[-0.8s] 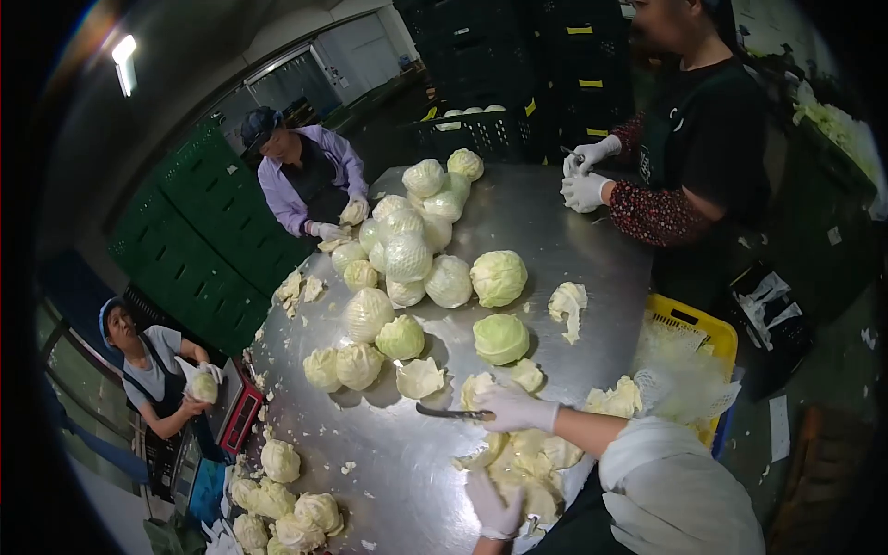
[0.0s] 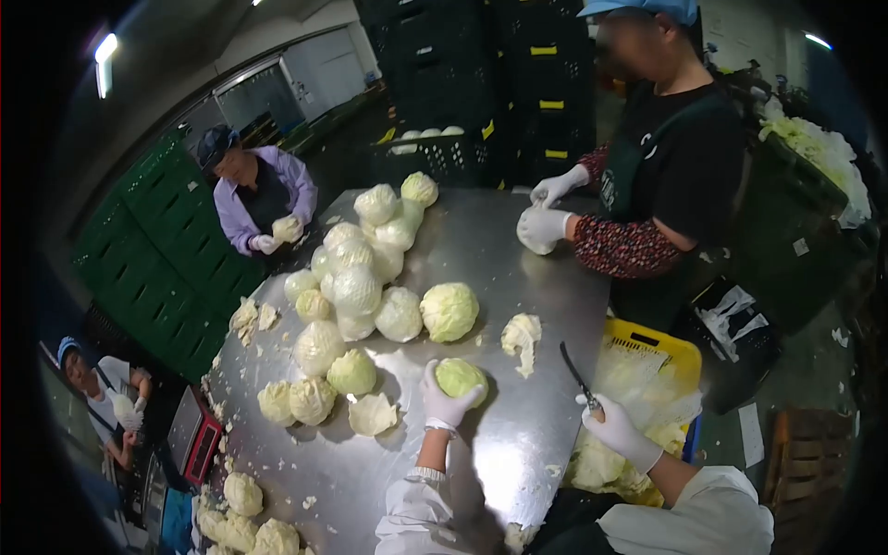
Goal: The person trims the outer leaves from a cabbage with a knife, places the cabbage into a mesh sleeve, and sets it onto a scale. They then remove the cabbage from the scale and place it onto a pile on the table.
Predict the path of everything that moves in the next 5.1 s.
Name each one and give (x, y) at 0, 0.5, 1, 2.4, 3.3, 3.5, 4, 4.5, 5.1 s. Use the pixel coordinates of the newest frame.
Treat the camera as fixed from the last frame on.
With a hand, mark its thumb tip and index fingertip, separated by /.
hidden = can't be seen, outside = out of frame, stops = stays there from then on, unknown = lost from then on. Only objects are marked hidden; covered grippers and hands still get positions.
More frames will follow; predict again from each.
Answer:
green cabbage: (461, 382) (448, 527) (445, 523) (443, 541) outside outside outside outside outside
curved knife: (580, 382) (481, 510) (482, 520) hidden (419, 538) (437, 506) outside (449, 548) (457, 542)
small cabbage leaf: hidden hidden hidden (431, 512) outside stops
crinkled cabbage leaf: hidden hidden hidden hidden hidden (450, 522) (476, 451) stops
left hand: (481, 390)/(438, 362) (462, 554)/(425, 511) (444, 523)/(421, 521) (455, 545)/(404, 525) outside outside outside outside outside
right hand: (585, 420)/(582, 408) (495, 516)/(489, 503) (498, 526)/(498, 517) (426, 510)/(416, 500) (434, 546)/(424, 535) (444, 511)/(446, 518) outside outside (532, 489)/(523, 480)

